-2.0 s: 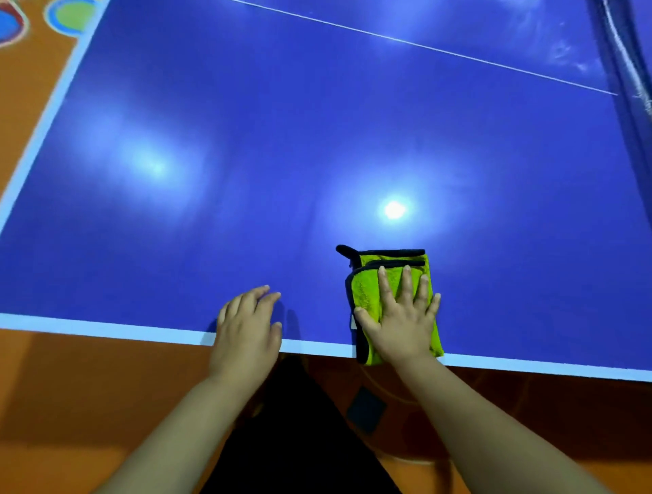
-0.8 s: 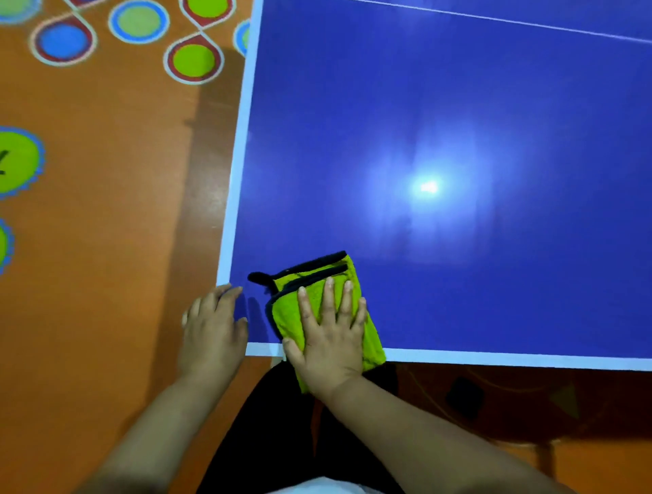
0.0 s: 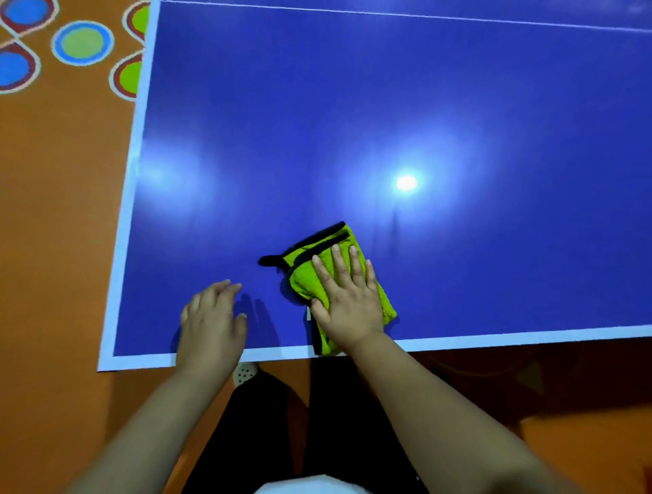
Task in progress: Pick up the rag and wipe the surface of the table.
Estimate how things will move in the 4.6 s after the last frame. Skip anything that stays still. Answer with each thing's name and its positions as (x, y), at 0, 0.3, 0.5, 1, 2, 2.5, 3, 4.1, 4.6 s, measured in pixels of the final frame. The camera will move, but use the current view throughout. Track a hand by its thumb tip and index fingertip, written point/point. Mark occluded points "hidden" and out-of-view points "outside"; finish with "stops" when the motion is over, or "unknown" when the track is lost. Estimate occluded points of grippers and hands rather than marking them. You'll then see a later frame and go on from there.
green rag with black trim: (338, 287) (463, 273) (513, 257) (367, 246) (218, 218) (406, 192) (388, 186) (235, 152) (421, 144)
left hand: (237, 319)/(234, 290) (339, 293)/(340, 266) (357, 285)/(359, 258) (240, 271)/(239, 244) (151, 252)/(147, 226) (313, 220)/(312, 196) (248, 223)/(246, 199) (176, 226)/(167, 201) (323, 182)/(321, 159)
right hand: (315, 301)/(319, 260) (440, 278)/(450, 244) (485, 251)/(509, 223) (337, 240)/(359, 212) (191, 227)/(195, 192) (385, 193)/(395, 162) (364, 182)/(388, 151) (214, 160)/(212, 123) (400, 143)/(412, 112)

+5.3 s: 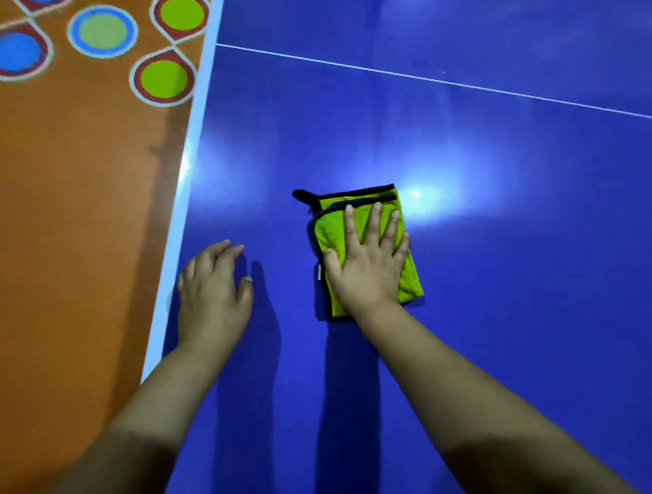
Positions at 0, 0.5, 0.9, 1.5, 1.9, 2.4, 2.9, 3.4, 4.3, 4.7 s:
green rag with black trim: (365, 251) (205, 200) (338, 191) (494, 213) (311, 183) (249, 129) (445, 148) (304, 138) (340, 76) (484, 99)
left hand: (243, 280)/(237, 248) (144, 274)/(135, 240) (251, 252)/(244, 220) (341, 229)/(339, 199) (212, 196)/(205, 165) (189, 177)/(181, 147) (293, 166)/(291, 138) (201, 146)/(194, 116) (289, 132)/(285, 104) (447, 137)/(447, 112)
right hand: (330, 248)/(353, 204) (169, 209)/(167, 163) (313, 195)/(318, 152) (473, 206)/(497, 175) (279, 184)/(292, 139) (222, 129)/(220, 88) (426, 139)/(442, 107) (275, 132)/(287, 89) (321, 69)/(327, 34) (470, 88)/(485, 57)

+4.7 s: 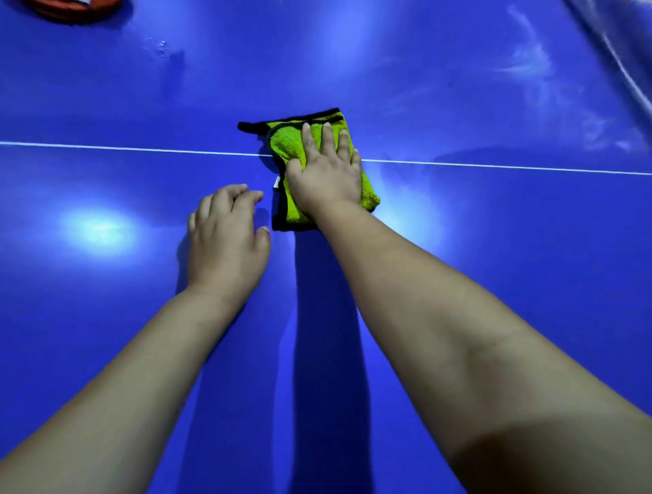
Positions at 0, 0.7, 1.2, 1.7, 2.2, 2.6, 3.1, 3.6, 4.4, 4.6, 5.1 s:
green rag with black trim: (321, 168) (517, 232) (327, 307) outside (449, 345) (569, 283) (514, 413) outside (567, 426) (618, 343) outside
left hand: (258, 229)/(254, 196) (366, 270)/(363, 237) (229, 392)/(221, 347) outside (360, 451)/(346, 405) (463, 417)/(450, 376) outside outside outside outside/(540, 486) outside
right hand: (296, 158)/(310, 121) (497, 223)/(515, 193) (286, 314)/(295, 254) outside (427, 358)/(411, 299) (552, 287)/(544, 241) (466, 421)/(486, 359) outside (558, 458)/(520, 382) (603, 360)/(583, 305) (629, 474)/(637, 414)

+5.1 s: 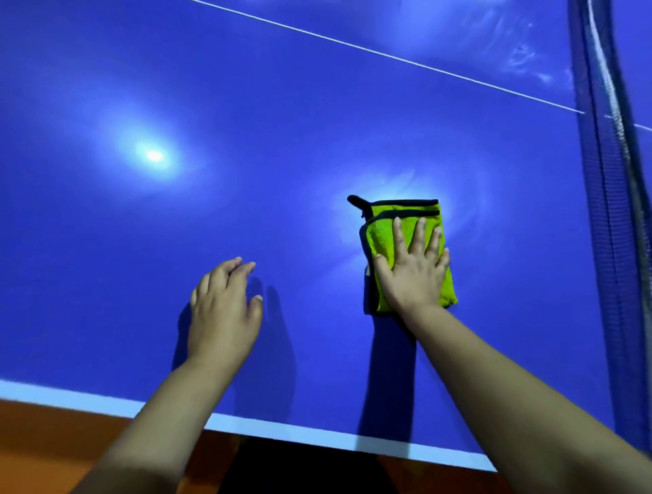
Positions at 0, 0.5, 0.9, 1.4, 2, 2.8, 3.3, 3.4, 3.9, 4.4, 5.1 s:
green rag with black trim: (407, 256) (184, 360) (243, 397) (439, 277) (543, 276) (324, 419) (483, 410) (478, 405) (512, 221) (547, 144) (562, 389)
left hand: (253, 301)/(247, 268) (83, 450)/(74, 411) (145, 437)/(138, 395) (346, 326)/(346, 295) (394, 320)/(398, 297) (239, 485)/(239, 448) (374, 408)/(382, 376) (401, 383)/(407, 353) (475, 245)/(479, 225) (491, 196)/(484, 181) (521, 327)/(528, 306)
right hand: (379, 255)/(400, 217) (145, 394)/(151, 335) (224, 428)/(211, 374) (422, 287)/(416, 244) (523, 279)/(538, 244) (309, 459)/(292, 399) (463, 436)/(459, 373) (443, 422)/(452, 364) (485, 218)/(497, 183) (530, 138)/(544, 115) (530, 388)/(547, 346)

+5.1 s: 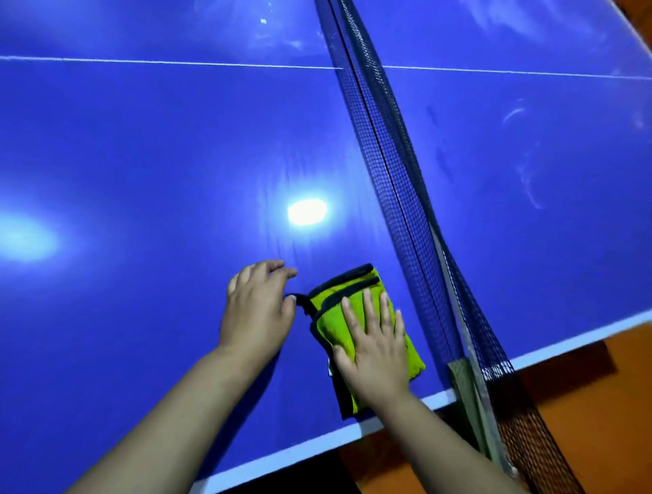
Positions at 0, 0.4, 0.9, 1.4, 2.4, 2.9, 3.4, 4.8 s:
green rag with black trim: (365, 338) (416, 378) (363, 192) (328, 91) outside outside (61, 128) (136, 183)
left hand: (287, 300)/(291, 275) (300, 323)/(304, 299) (282, 211)/(284, 198) (216, 131)/(218, 118) outside outside outside outside
right hand: (336, 351)/(346, 301) (386, 365)/(418, 334) (334, 179)/(370, 157) (307, 81)/(329, 63) outside outside (24, 131)/(24, 89) (93, 178)/(131, 143)

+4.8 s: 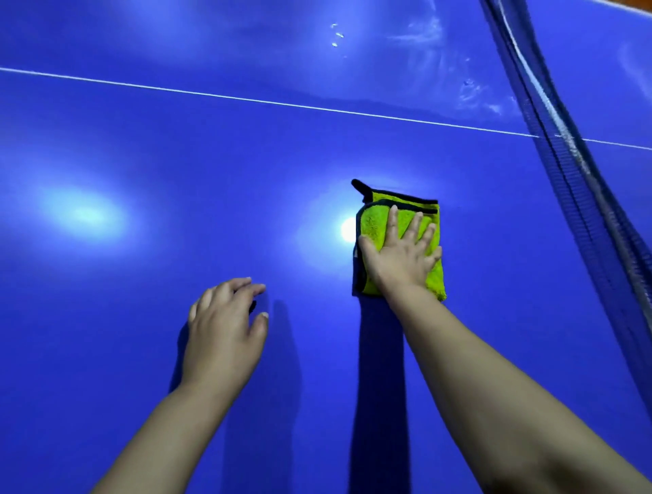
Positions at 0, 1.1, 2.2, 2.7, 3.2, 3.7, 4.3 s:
green rag with black trim: (400, 244) (367, 321) (539, 400) (225, 428) outside (526, 456) outside
left hand: (258, 317)/(258, 291) (289, 401)/(288, 369) (400, 472)/(397, 435) outside outside outside outside
right hand: (364, 234)/(398, 205) (337, 332)/(342, 281) (500, 383)/(535, 353) (165, 444)/(200, 373) outside (501, 475)/(497, 406) (629, 469)/outside

